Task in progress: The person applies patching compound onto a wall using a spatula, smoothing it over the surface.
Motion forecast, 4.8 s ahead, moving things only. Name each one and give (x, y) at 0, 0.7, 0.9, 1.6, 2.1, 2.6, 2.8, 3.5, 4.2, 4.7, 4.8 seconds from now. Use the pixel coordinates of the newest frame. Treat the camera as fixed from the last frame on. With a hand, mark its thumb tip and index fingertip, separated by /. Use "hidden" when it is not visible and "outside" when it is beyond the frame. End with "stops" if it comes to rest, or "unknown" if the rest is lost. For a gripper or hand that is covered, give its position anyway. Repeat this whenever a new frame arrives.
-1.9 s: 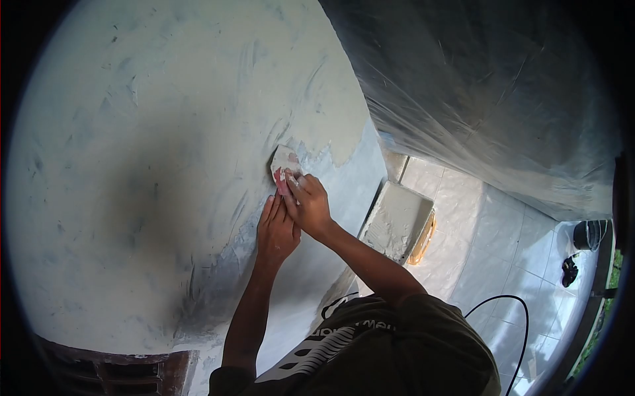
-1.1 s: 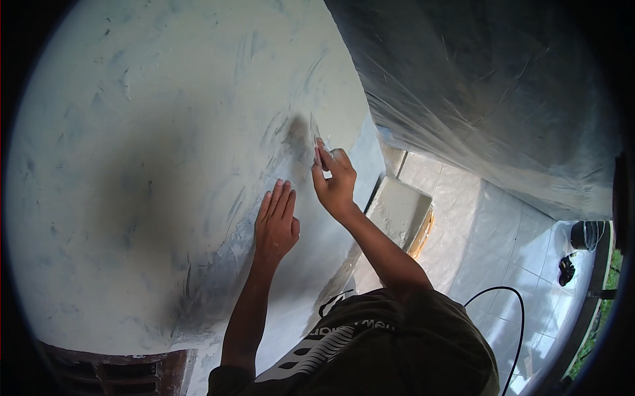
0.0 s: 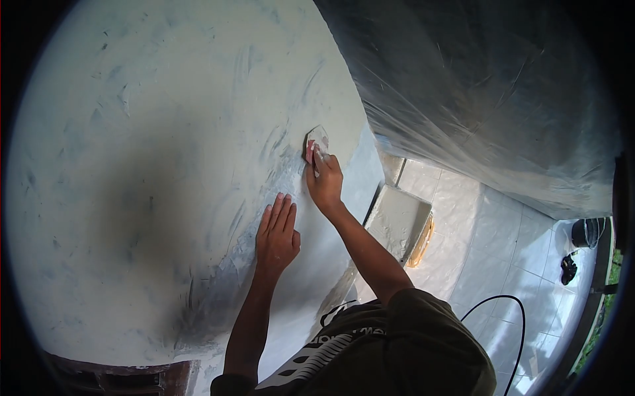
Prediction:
pink putty spatula: (316, 144) (315, 130) (292, 177) (316, 160) (315, 169) (315, 176) (315, 164) (296, 204) (306, 168) (319, 261) (326, 278)
left hand: (289, 229)/(292, 206) (288, 229)/(293, 206) (288, 229)/(292, 206) (290, 230)/(293, 206) (287, 238)/(290, 215) (283, 242)/(286, 221) (283, 242)/(287, 220) (283, 242)/(287, 220) (284, 245)/(287, 223) (281, 299)/(276, 281) (284, 311)/(278, 294)
right hand: (311, 167)/(314, 150) (313, 155)/(315, 137) (300, 196)/(298, 180) (314, 182)/(314, 167) (317, 191)/(316, 175) (312, 201)/(312, 186) (312, 190)/(313, 174) (300, 223)/(299, 209) (306, 193)/(305, 179) (327, 273)/(322, 262) (335, 289)/(331, 279)

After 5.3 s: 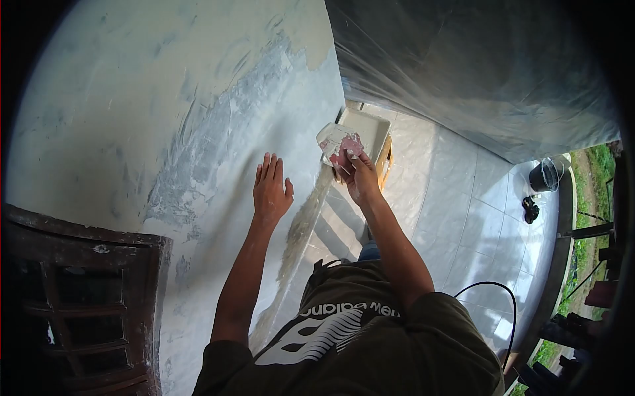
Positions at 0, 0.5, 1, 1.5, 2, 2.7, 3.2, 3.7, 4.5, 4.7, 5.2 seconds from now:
pink putty spatula: (339, 145) (372, 128) (366, 145) (346, 152) (333, 149) (335, 140) (338, 140) (339, 134) (344, 122) stops
left hand: (285, 180)/(279, 161) (312, 152)/(308, 139) (325, 148)/(322, 139) (324, 159)/(321, 152) unknown
right hand: (350, 152)/(346, 144) (376, 135)/(373, 131) (368, 148)/(368, 148) (348, 154)/(349, 155) (332, 153)/(333, 154) (334, 144)/(335, 145) (337, 144)/(338, 145) (339, 138)/(339, 139) (342, 126)/(344, 127) stops

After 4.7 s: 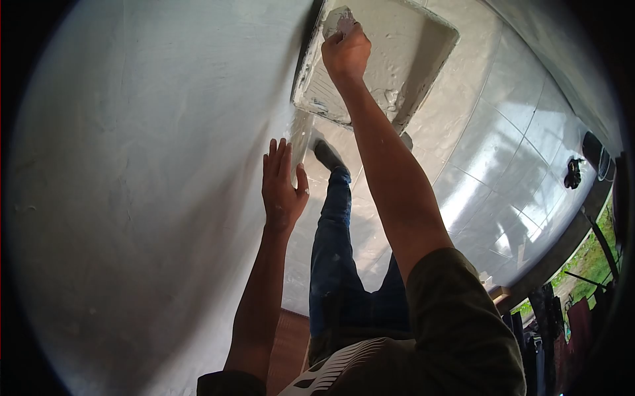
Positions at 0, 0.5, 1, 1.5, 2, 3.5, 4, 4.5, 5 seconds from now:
pink putty spatula: (339, 22) (328, 15) (356, 22) (337, 32) (333, 79) (336, 47) (416, 47) outside hidden
right hand: (335, 33)/(341, 33) (324, 26)/(332, 24) (349, 21)/(355, 14) (339, 41)/(343, 31) (334, 87)/(335, 84) (335, 54)/(336, 48) (425, 70)/(422, 62) outside/(408, 371) unknown

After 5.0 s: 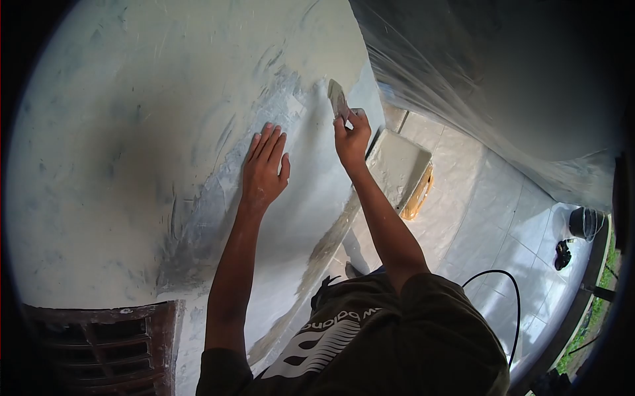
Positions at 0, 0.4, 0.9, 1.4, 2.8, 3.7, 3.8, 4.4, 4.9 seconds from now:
pink putty spatula: (338, 101) (314, 98) (320, 89) (321, 88) (330, 99) (305, 132) (314, 125) (331, 110) (325, 107)
right hand: (338, 119)/(339, 104) (312, 116)/(316, 101) (319, 107)/(322, 94) (320, 106)/(324, 92) (328, 119)/(331, 102) (305, 153)/(307, 134) (313, 146)/(314, 128) (329, 130)/(332, 112) (321, 130)/(325, 112)

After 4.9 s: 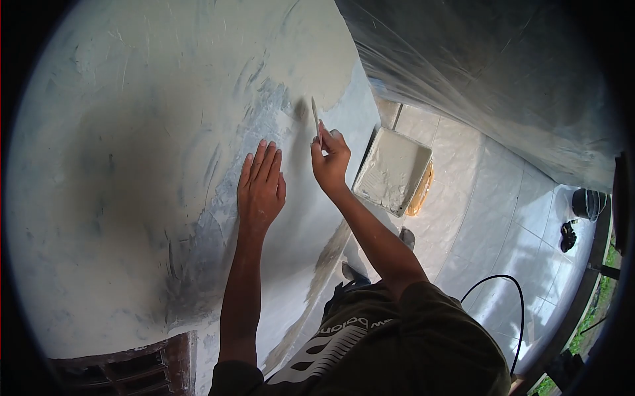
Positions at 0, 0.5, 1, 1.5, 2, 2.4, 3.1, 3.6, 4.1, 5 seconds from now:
pink putty spatula: (316, 119) (310, 120) (307, 126) (302, 120) (297, 135) (290, 132) (313, 104) (313, 121) (317, 122) (298, 145)
right hand: (314, 145)/(316, 124) (314, 144)/(313, 123) (310, 154)/(309, 133) (305, 146)/(304, 124) (305, 158)/(302, 139) (293, 159)/(292, 140) (315, 128)/(316, 108) (317, 144)/(318, 124) (319, 145)/(319, 126) (303, 167)/(304, 150)

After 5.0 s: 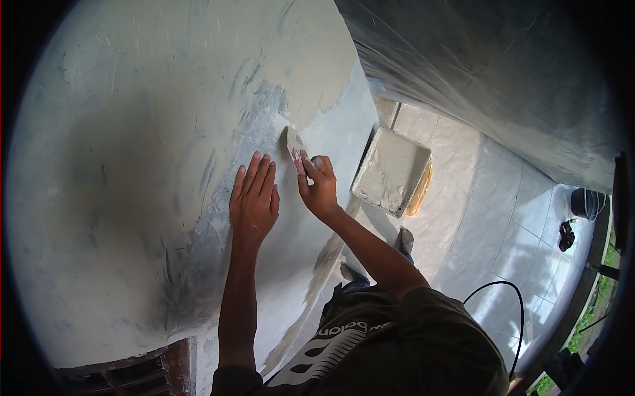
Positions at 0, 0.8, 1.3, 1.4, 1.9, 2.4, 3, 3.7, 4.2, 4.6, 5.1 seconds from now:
pink putty spatula: (296, 148) (303, 107) (317, 105) (308, 122) (328, 100) (328, 115) (312, 122) (332, 103) (313, 132) (309, 142) (317, 155)
right hand: (301, 171)/(302, 154) (307, 137)/(308, 118) (318, 131)/(319, 112) (308, 146)/(309, 127) (327, 120)/(329, 105) (323, 141)/(327, 120) (309, 151)/(312, 129) (325, 127)/(329, 108) (314, 155)/(314, 134) (310, 168)/(310, 147) (317, 175)/(313, 165)

